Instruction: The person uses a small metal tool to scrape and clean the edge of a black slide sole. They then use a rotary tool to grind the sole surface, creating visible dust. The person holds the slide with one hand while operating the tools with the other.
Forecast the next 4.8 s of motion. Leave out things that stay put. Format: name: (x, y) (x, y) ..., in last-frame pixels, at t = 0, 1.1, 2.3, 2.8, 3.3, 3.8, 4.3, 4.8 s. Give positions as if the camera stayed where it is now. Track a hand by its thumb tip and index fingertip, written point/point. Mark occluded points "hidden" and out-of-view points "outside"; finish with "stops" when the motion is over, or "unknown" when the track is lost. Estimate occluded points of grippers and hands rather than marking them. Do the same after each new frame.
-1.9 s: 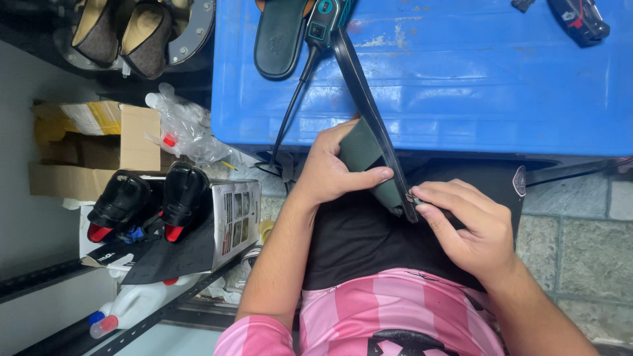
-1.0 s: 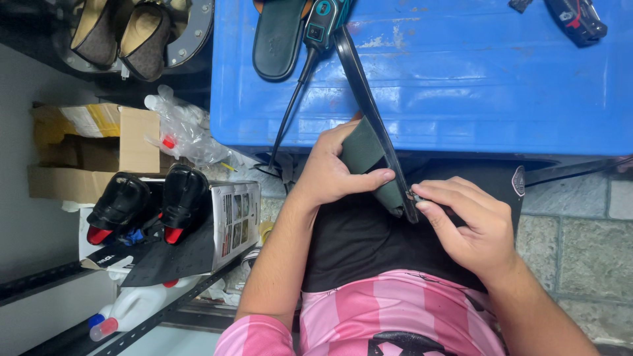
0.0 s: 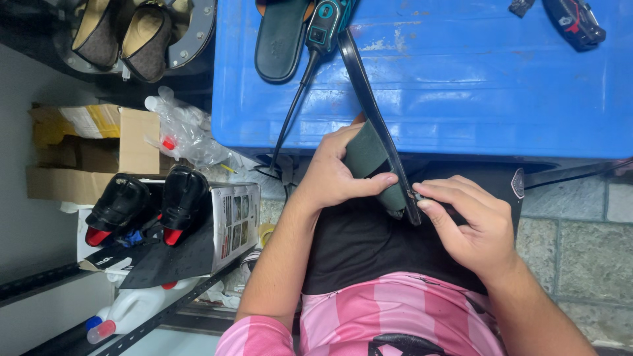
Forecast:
left hand: (394, 182)/(388, 155) (394, 183)/(389, 156) (396, 188)/(390, 157) (396, 190)/(391, 158) stops

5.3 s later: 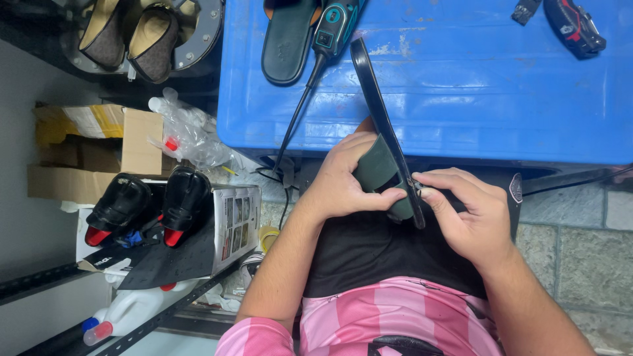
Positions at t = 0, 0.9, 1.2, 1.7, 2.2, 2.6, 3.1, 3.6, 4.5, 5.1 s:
green slide sandal with black sole: (389, 140) (389, 142) (388, 142) (389, 135) (395, 112) (393, 101) (398, 98) stops
small metal scraping tool: (420, 188) (419, 186) (418, 185) (420, 174) (419, 142) (420, 142) (425, 143) (426, 141) (425, 137) (432, 138)
left hand: (401, 198)/(393, 165) (400, 201)/(395, 160) (399, 201)/(395, 162) (398, 188)/(394, 156) (397, 140)/(397, 120) (401, 143)/(400, 119) (406, 144)/(408, 119) (408, 146)/(410, 120) (405, 151)/(405, 121) (406, 147)/(402, 123)
right hand: (423, 189)/(421, 174) (422, 187)/(420, 173) (421, 187)/(419, 172) (421, 181)/(418, 164) (422, 147)/(417, 128) (423, 146)/(424, 127) (429, 144)/(429, 127) (429, 143)/(430, 127) (428, 141)/(429, 121) (429, 143)/(435, 123)

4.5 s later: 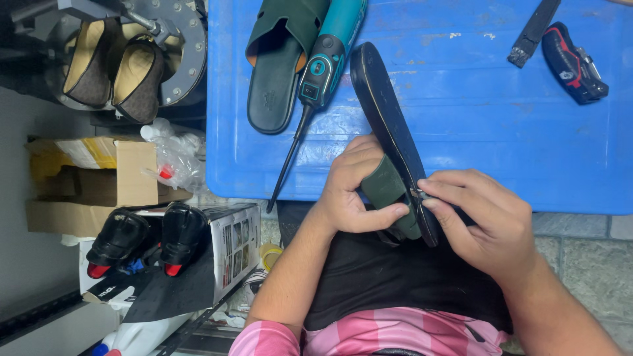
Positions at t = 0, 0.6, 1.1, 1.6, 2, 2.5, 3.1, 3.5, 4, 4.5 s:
left hand: (402, 210)/(402, 177) (404, 204)/(399, 177) (412, 206)/(407, 179) stops
right hand: (427, 199)/(427, 181) (428, 201)/(434, 182) (431, 195)/(434, 181) (432, 194)/(435, 181) (433, 196)/(436, 184) (432, 196)/(436, 185) (433, 193)/(436, 181) (434, 191)/(438, 180) (433, 190)/(439, 179) (434, 184)/(438, 175)

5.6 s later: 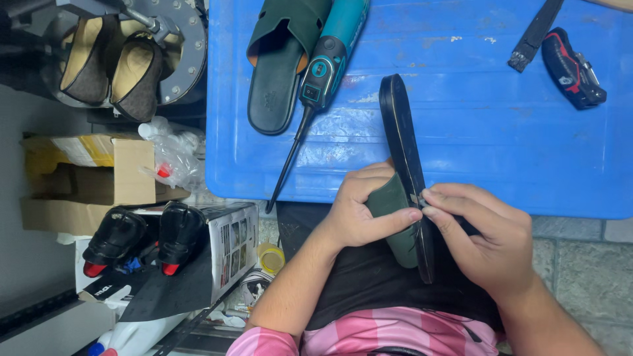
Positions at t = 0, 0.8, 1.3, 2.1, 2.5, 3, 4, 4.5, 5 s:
small metal scraping tool: (423, 202) (424, 196) (422, 192) (420, 185) (419, 182) (419, 180) (419, 177) stops
left hand: (415, 215)/(417, 198) (418, 216)/(417, 197) (417, 218)/(416, 197) (418, 219)/(416, 198) (416, 220)/(417, 197) (417, 219)/(416, 199) (414, 213)/(405, 210) (414, 215)/(402, 212) (414, 216)/(400, 214)
right hand: (430, 208)/(430, 193) (430, 198)/(430, 186) (427, 195)/(429, 183) (425, 186)/(428, 177) (423, 185)/(426, 174) (423, 181)/(426, 170) (425, 179)/(427, 170) (423, 177)/(427, 167) (423, 174)/(427, 164)

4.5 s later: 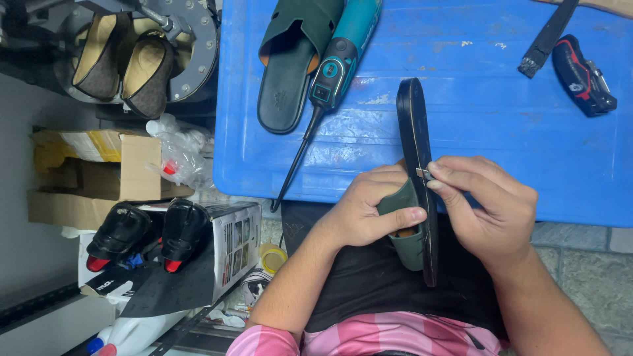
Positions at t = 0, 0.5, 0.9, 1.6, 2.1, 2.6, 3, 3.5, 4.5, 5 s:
green slide sandal with black sole: (415, 186) (416, 186) (416, 187) (418, 192) (418, 199) (419, 201) (420, 203) (421, 203) stops
small metal scraping tool: (428, 176) (428, 174) (429, 173) (428, 168) (430, 191) (428, 191) (429, 190) (431, 188) (434, 182) (435, 179)
left hand: (422, 215)/(410, 212) (422, 216)/(408, 214) (423, 216)/(409, 215) (403, 171)/(381, 121) (408, 157)/(411, 124) (411, 165)/(407, 107) (412, 165)/(409, 109) (416, 169)/(412, 110) (419, 172)/(413, 112) (420, 175)/(412, 113)
right hand: (432, 177)/(436, 168) (432, 175)/(436, 165) (433, 175)/(437, 165) (432, 174)/(435, 159) (435, 194)/(439, 184) (430, 193)/(437, 182) (430, 192)/(437, 181) (432, 190)/(439, 179) (434, 184)/(443, 175) (437, 182)/(446, 172)

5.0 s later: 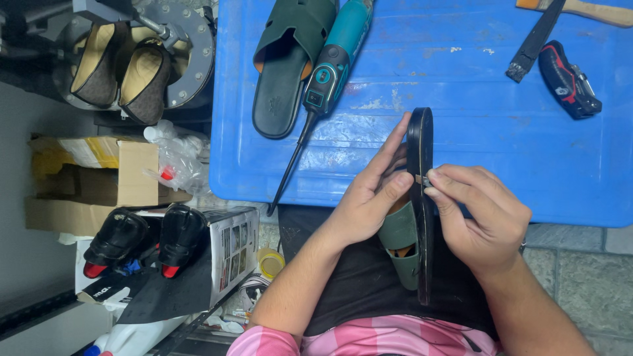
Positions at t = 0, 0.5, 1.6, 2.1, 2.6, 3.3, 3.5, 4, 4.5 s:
green slide sandal with black sole: (417, 207) (422, 213) (413, 202) (408, 224) (388, 225) (381, 215) (385, 246) (387, 313) (385, 307)
small metal scraping tool: (426, 182) (440, 170) (479, 194) (463, 210) (452, 267) (504, 269) (463, 246) (414, 282) (410, 304)
left hand: (412, 178)/(403, 118) (423, 188)/(417, 126) (382, 181)/(399, 114) (398, 208)/(390, 135) (345, 188)/(351, 117) (360, 191)/(345, 113) (373, 232)/(362, 152) (398, 299)/(382, 234) (403, 314)/(368, 230)
right hand: (428, 184)/(437, 174) (443, 174)/(452, 167) (440, 191)/(453, 163) (424, 202)/(424, 187) (399, 275)/(421, 234) (460, 274)/(472, 243) (456, 251)/(459, 229) (416, 289)/(412, 275) (412, 307)/(411, 291)

